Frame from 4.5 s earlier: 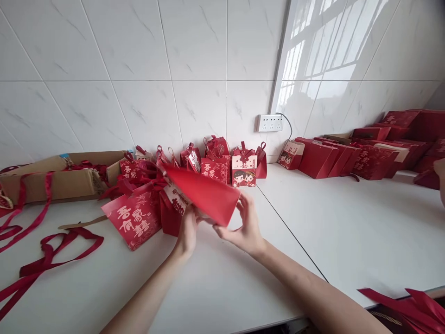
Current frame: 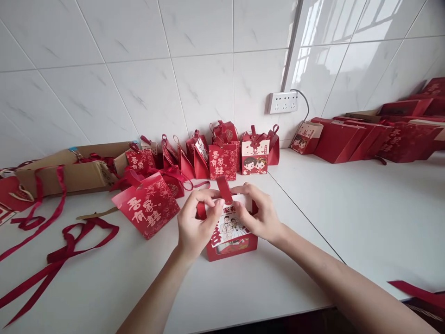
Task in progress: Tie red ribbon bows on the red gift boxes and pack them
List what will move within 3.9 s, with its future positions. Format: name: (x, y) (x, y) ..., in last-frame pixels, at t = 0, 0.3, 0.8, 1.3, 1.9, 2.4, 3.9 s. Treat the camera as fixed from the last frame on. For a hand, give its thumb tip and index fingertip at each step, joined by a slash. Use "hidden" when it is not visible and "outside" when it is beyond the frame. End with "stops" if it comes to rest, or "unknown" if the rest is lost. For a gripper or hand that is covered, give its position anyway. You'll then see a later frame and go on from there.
left hand: (221, 200)/(213, 205) (221, 204)/(230, 203) (224, 206)/(232, 200) (224, 204)/(230, 199) (226, 205)/(227, 193) (225, 205)/(227, 194) (227, 204)/(227, 204)
right hand: (236, 202)/(230, 196) (238, 205)/(233, 200) (238, 204)/(234, 201) (239, 203)/(235, 203) (238, 204)/(239, 205) (238, 204)/(238, 206) (230, 195)/(233, 198)

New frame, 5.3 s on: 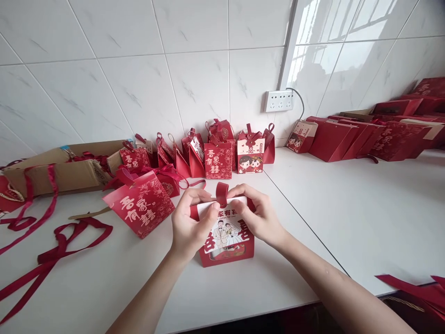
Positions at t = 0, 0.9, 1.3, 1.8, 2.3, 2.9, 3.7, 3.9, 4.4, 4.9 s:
red window gift box with white couple card: (225, 233) (235, 195) (223, 192) (233, 193) (230, 196) (235, 207) (235, 213) (226, 228) (223, 231) (223, 232)
left hand: (218, 201)/(209, 198) (229, 214)/(215, 183) (194, 183)/(202, 185) (207, 184)/(212, 188) (202, 185)/(212, 183) (212, 196)/(227, 195) (228, 215)/(223, 200) (223, 210)/(209, 193) (218, 203)/(223, 194) (214, 201)/(225, 195)
right hand: (231, 202)/(228, 198) (247, 185)/(242, 180) (252, 177)/(241, 183) (243, 185)/(241, 187) unknown

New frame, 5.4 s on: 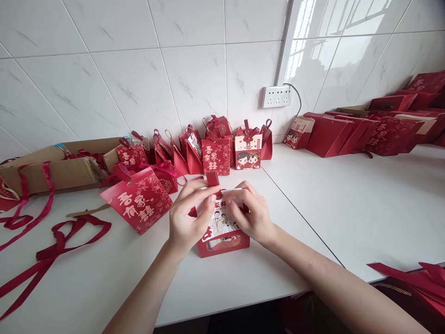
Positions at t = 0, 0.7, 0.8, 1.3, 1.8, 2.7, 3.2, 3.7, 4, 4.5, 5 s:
red window gift box with white couple card: (221, 226) (221, 225) (221, 225) (245, 184) (241, 191) (242, 193) (241, 194) (235, 184) (220, 186) (225, 185) (219, 185)
left hand: (212, 196)/(221, 188) (212, 197)/(221, 190) (210, 202)/(214, 185) (230, 205)/(218, 182) (232, 213)/(220, 194) (235, 220)/(227, 204) (234, 218)/(228, 205) unknown
right hand: (230, 199)/(225, 203) (225, 196)/(237, 197) (228, 206)/(232, 185) (268, 167)/(266, 164) (258, 171)/(266, 157) (253, 176)/(254, 163) (253, 176)/(247, 168) (257, 170)/(258, 153) (242, 180)/(228, 176) (239, 180)/(225, 188) (235, 193)/(228, 177)

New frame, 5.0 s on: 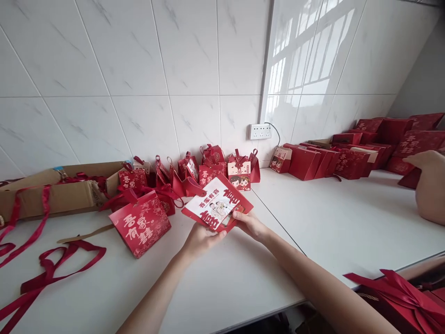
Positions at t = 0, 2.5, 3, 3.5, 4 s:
red floral gift box with gold characters: (141, 224) (141, 224) (141, 224) (164, 215) (223, 230)

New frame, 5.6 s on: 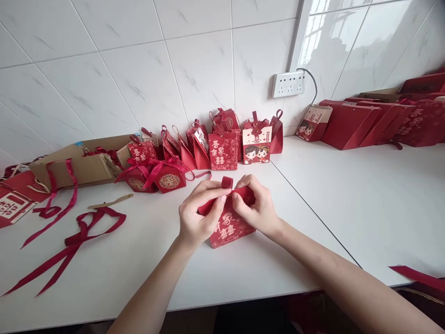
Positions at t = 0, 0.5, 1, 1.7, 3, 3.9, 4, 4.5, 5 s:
red floral gift box with gold characters: (229, 219) (231, 220) (230, 220) (231, 220) (231, 222) (232, 221) (232, 221) (235, 204) (249, 176)
left hand: (222, 196)/(233, 191) (219, 198)/(228, 182) (220, 196)/(229, 182) (221, 195)/(227, 183) (225, 194)/(215, 171) (224, 195)/(216, 186) (224, 194)/(217, 186) (217, 190)/(215, 175) (237, 202)/(227, 182)
right hand: (233, 194)/(240, 196) (233, 194)/(240, 195) (233, 192)/(238, 195) (235, 194)/(234, 198) (233, 193)/(232, 198) (238, 195)/(231, 198) (235, 195)/(233, 198) (248, 174)/(246, 179) (275, 160)/(269, 159)

